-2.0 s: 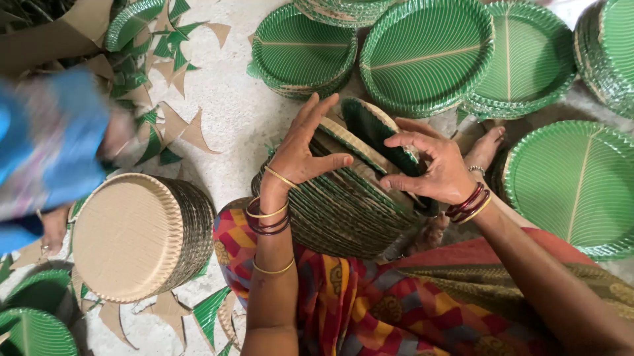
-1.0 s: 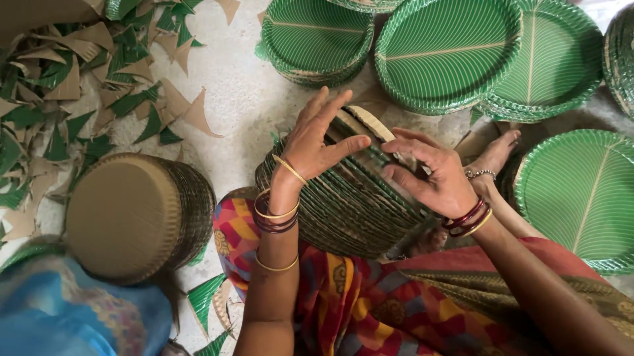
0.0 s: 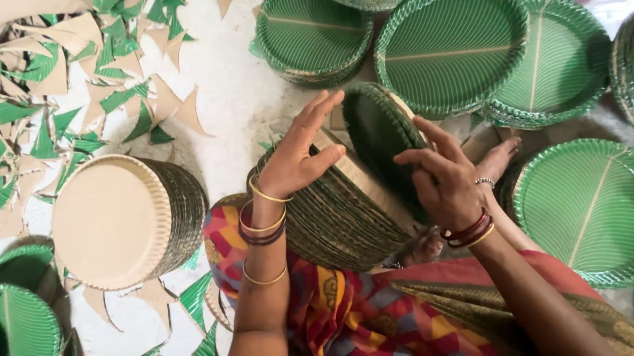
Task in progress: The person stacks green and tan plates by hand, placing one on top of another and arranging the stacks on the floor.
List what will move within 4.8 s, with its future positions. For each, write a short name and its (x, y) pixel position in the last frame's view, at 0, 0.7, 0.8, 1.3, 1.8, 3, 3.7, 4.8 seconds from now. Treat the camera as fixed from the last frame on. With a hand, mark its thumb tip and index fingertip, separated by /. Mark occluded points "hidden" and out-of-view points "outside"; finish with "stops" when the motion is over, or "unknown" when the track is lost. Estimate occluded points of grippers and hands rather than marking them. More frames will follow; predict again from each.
bundle of green paper plates: (384, 138) (385, 133) (383, 132) (386, 142) (384, 144) (373, 142) (357, 142) (359, 140)
left hand: (342, 153)/(338, 95) (353, 152)/(345, 92) (353, 153)/(346, 94) (340, 146)/(344, 91) (336, 150)/(344, 91) (335, 157)/(348, 92) (338, 136)/(333, 84) (339, 151)/(341, 93)
right hand: (422, 169)/(403, 156) (418, 166)/(411, 151) (415, 171)/(405, 160) (420, 168)/(412, 155) (425, 170)/(412, 157) (377, 199)/(389, 167) (366, 206)/(378, 178) (390, 189)/(387, 175)

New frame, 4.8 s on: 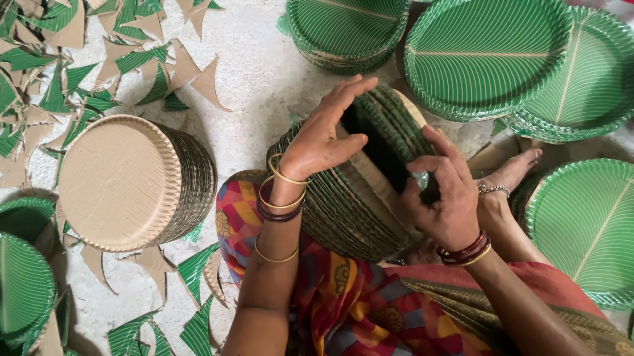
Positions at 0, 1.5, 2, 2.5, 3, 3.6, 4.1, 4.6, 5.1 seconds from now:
bundle of green paper plates: (394, 133) (383, 141) (394, 141) outside outside outside outside outside hidden
bundle of green paper plates: (342, 203) (343, 204) (346, 206) (342, 173) (357, 140) (353, 155) (333, 195) (349, 143) (357, 142)
left hand: (362, 141)/(372, 81) (369, 121)/(365, 71) (363, 122)/(358, 65) (362, 145)/(361, 123) (371, 152)/(378, 122) (379, 102)/(372, 58) (311, 153)/(294, 135) (360, 135)/(327, 61) (362, 140)/(358, 108)
right hand: (410, 185)/(409, 171) (404, 184)/(406, 172) (418, 174)/(422, 144) outside outside (427, 104)/(409, 72) (353, 217)/(354, 159) (382, 181)/(381, 112) (411, 128)/(395, 120)

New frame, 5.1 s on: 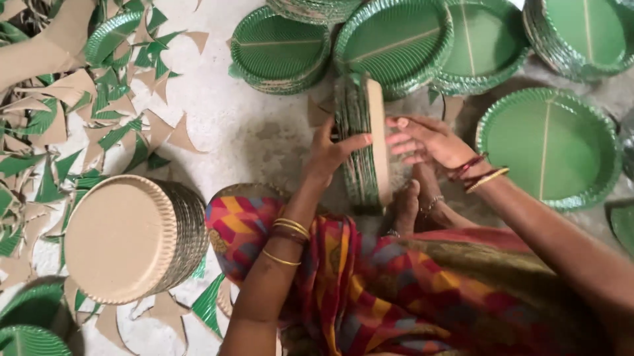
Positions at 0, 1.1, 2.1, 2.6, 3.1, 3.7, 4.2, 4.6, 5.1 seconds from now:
bundle of green paper plates: (362, 143) (386, 149) (395, 151) (393, 154) (395, 157) (399, 159) stops
left hand: (366, 139)/(356, 117) (387, 151)/(379, 118) (395, 159)/(386, 131) (396, 161)/(389, 128) (393, 160)/(389, 131) (397, 166)/(393, 135) (399, 170)/(397, 138) (400, 166)/(397, 137) (408, 173)/(403, 143)
right hand: (404, 123)/(388, 123) (408, 134)/(417, 98) (411, 132)/(418, 128) (405, 142)/(416, 130) (413, 142)/(425, 128) (423, 141)/(430, 133) (413, 145)/(429, 142) (427, 150)/(431, 134) (423, 151)/(424, 134)

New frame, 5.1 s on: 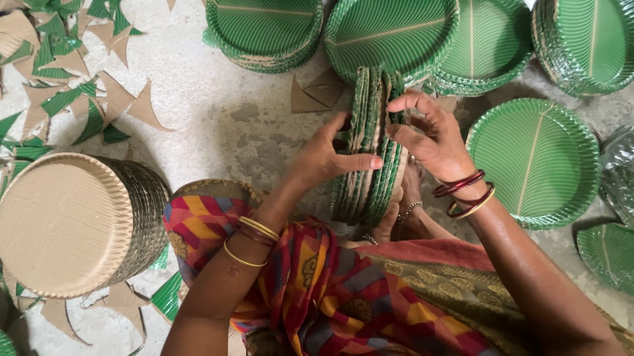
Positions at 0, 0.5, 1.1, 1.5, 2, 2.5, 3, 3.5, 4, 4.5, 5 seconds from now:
bundle of green paper plates: (369, 145) (371, 141) (368, 139) (368, 141) (366, 142) (362, 141) (363, 140) (362, 143) (358, 145) stops
left hand: (376, 165)/(369, 121) (380, 160)/(369, 108) (373, 156)/(359, 93) (369, 155)/(358, 92) (363, 161)/(351, 96) (359, 158)/(345, 96) (356, 155)/(340, 95) (358, 163)/(342, 96) (359, 165)/(345, 108) (356, 165)/(347, 110) (357, 171)/(350, 115)
right hand: (392, 132)/(394, 112) (389, 130)/(391, 106) (394, 131)/(413, 83) (395, 129)/(410, 81) (390, 122)/(389, 103) (380, 123)/(387, 102) (381, 125)/(386, 99) (388, 134)/(374, 97) (390, 133)/(371, 114) (379, 128)/(379, 115) (378, 131)/(372, 123)

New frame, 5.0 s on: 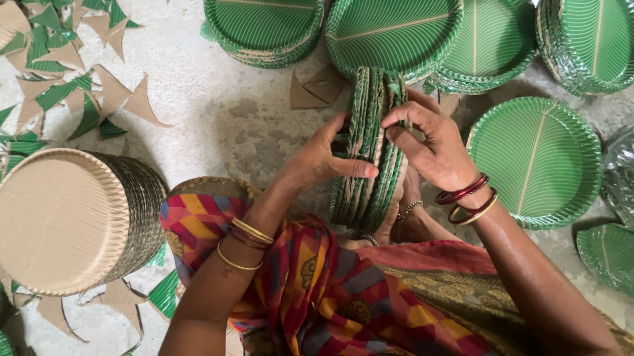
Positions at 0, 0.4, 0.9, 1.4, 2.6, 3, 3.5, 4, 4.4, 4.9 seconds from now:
bundle of green paper plates: (371, 148) (371, 148) (376, 149) (380, 148) (398, 151) (396, 152) (394, 152) (392, 154) (391, 165) (383, 176)
single tan-backed paper plate: hidden hidden hidden hidden hidden hidden hidden (367, 152) (366, 148) (341, 139)
left hand: (370, 173)/(365, 117) (368, 170)/(363, 115) (370, 173)/(366, 117) (372, 175)/(373, 120) (383, 170)/(380, 116) (382, 148)/(385, 129) (381, 142)/(386, 132) (375, 142)/(383, 133) (369, 141)/(377, 128) (333, 109)/(338, 95)
right hand: (393, 135)/(388, 126) (388, 132)/(393, 126) (401, 140)/(398, 126) (391, 134)/(401, 130) (403, 143)/(425, 130) (407, 149)/(409, 131) (394, 149)/(408, 130) (377, 163)/(407, 129) (396, 157)/(406, 125) (405, 150)/(420, 113)

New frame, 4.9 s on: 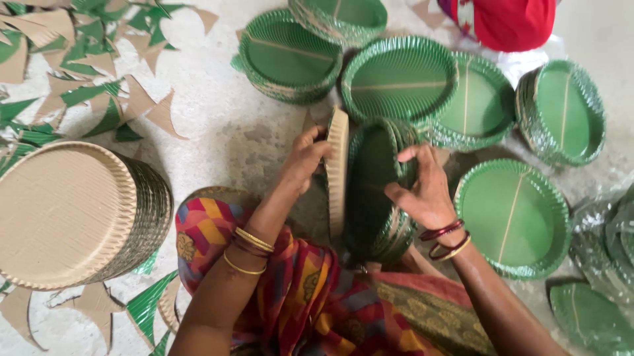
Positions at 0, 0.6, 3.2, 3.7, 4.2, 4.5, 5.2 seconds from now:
bundle of green paper plates: (381, 190) (415, 159) outside stops
single tan-backed paper plate: (336, 173) (298, 96) hidden hidden hidden hidden hidden
tall stack of tan-backed plates: hidden hidden (179, 168) (286, 82) (436, 102) (437, 120) (473, 115)
left hand: (332, 147)/(336, 136) (286, 109)/(280, 101) unknown
right hand: (392, 187)/(406, 157) (475, 140)/(490, 110) (207, 209)/(174, 191) (288, 132)/(295, 91) (404, 158)/(418, 119) (424, 149)/(428, 121) (443, 141)/(454, 105)

